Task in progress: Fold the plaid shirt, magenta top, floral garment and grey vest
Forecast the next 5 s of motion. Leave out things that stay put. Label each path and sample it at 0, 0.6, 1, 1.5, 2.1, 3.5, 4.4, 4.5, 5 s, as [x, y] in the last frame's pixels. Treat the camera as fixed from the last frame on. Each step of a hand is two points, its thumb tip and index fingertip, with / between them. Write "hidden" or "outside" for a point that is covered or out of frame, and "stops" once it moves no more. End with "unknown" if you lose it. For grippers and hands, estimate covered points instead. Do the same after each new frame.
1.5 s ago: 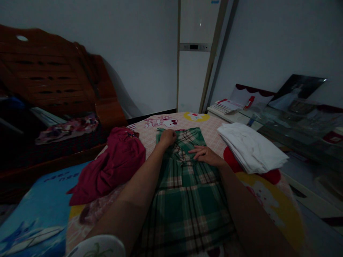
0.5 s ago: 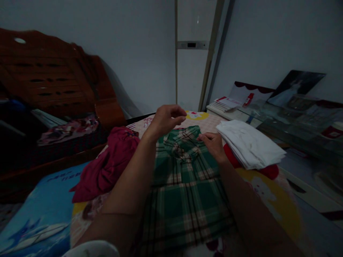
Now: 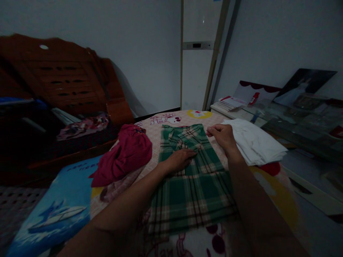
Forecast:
green plaid shirt: [190, 171] [190, 171] [192, 173] [193, 174] [193, 173] [188, 144] stops
left hand: [191, 161]/[198, 155] [186, 155]/[190, 153] [175, 179]/[177, 175] [178, 186]/[177, 179] [179, 185]/[177, 178] [170, 120]/[170, 119] [159, 152]/[159, 148] [160, 154]/[159, 150] [165, 156]/[160, 148]
right hand: [208, 128]/[207, 132] [210, 140]/[208, 141] [216, 176]/[211, 169] [216, 178]/[215, 176] [217, 180]/[215, 178] [197, 117]/[197, 118] [216, 147]/[219, 156] [214, 149]/[218, 157] [212, 150]/[214, 152]

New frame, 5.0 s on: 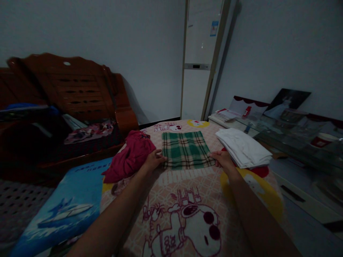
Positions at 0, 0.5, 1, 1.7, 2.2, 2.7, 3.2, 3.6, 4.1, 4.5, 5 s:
green plaid shirt: [186, 150] [187, 150] [187, 150] [188, 149] [187, 151] [187, 150] [185, 149] [186, 159] [188, 166] stops
left hand: [168, 158]/[164, 152] [165, 158]/[163, 153] [167, 158]/[164, 151] [171, 157]/[172, 149] [163, 165]/[164, 157] [172, 172]/[180, 167] [170, 167]/[178, 165] [168, 182]/[177, 182] [182, 168]/[184, 156] [182, 162]/[182, 151] [182, 161]/[182, 151]
right hand: [209, 154]/[211, 156] [211, 154]/[213, 156] [210, 155]/[212, 155] [212, 153]/[214, 154] [212, 160]/[211, 155] [209, 167]/[200, 163] [207, 164]/[202, 163] [212, 176]/[208, 177] [199, 164]/[197, 159] [198, 159]/[195, 151] [198, 161]/[197, 153]

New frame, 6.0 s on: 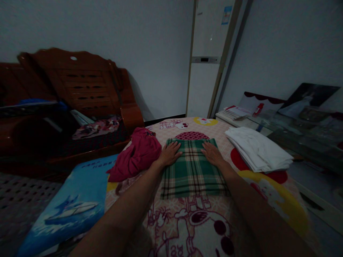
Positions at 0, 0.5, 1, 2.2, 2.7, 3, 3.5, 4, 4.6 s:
green plaid shirt: [193, 166] [194, 167] [195, 166] [198, 176] stops
left hand: [181, 153]/[181, 145] [174, 142]/[175, 139] [172, 141]/[175, 139] [173, 176]/[179, 174] [184, 160]/[187, 160] [198, 177]/[199, 162] [198, 177]/[201, 163] stops
right hand: [202, 151]/[202, 145] [206, 142]/[204, 142] [209, 142]/[206, 139] [227, 172]/[219, 173] [218, 161]/[215, 165] [201, 170]/[197, 160] [206, 166]/[202, 158] stops

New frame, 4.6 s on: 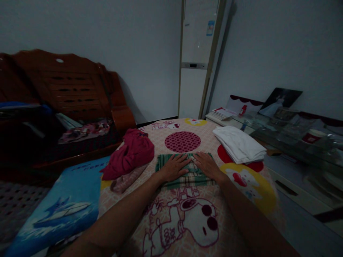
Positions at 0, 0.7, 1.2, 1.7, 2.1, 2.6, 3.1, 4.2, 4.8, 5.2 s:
left hand: [188, 171]/[191, 160] [184, 165]/[182, 154] [179, 162]/[178, 152] [174, 159]/[172, 151] [172, 155]/[173, 149] [186, 172]/[188, 172] [182, 171]/[186, 172] [183, 170]/[184, 172] stops

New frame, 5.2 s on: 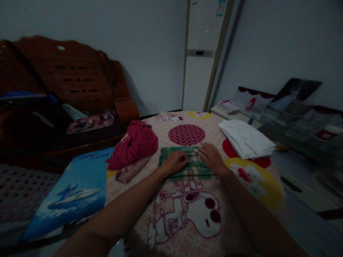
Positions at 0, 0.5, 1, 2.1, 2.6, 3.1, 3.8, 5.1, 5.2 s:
left hand: [187, 161]/[188, 163] [186, 161]/[188, 162] [186, 162]/[188, 163] [184, 164]/[189, 163] [183, 164]/[189, 163] [184, 164]/[189, 163] [184, 164]/[189, 163] [163, 147]/[164, 149] [162, 147]/[164, 149]
right hand: [199, 154]/[196, 150] [192, 161]/[190, 162] [192, 161]/[191, 163] [192, 163]/[191, 163] [192, 164]/[190, 162] [192, 164]/[190, 163] [193, 163]/[192, 165] [214, 149]/[213, 148] [213, 149]/[213, 148]

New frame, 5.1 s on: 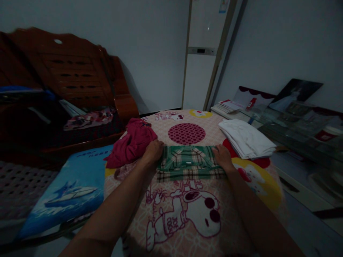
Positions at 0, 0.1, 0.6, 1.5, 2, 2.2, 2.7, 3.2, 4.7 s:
green plaid shirt: [190, 163] [190, 163] [191, 163] [190, 163] [197, 154] [212, 139] [250, 124] [251, 136] [247, 136]
left hand: [163, 146]/[163, 148] [161, 146]/[163, 148] [165, 150]/[164, 147] [169, 153]/[163, 155] unknown
right hand: [213, 149]/[213, 147] [213, 149]/[213, 148] [213, 150]/[213, 147] [210, 154]/[210, 154] [221, 146]/[221, 146] [236, 140]/[236, 142] [268, 136]/[266, 138] [271, 144]/[275, 144] [198, 149]/[194, 146]

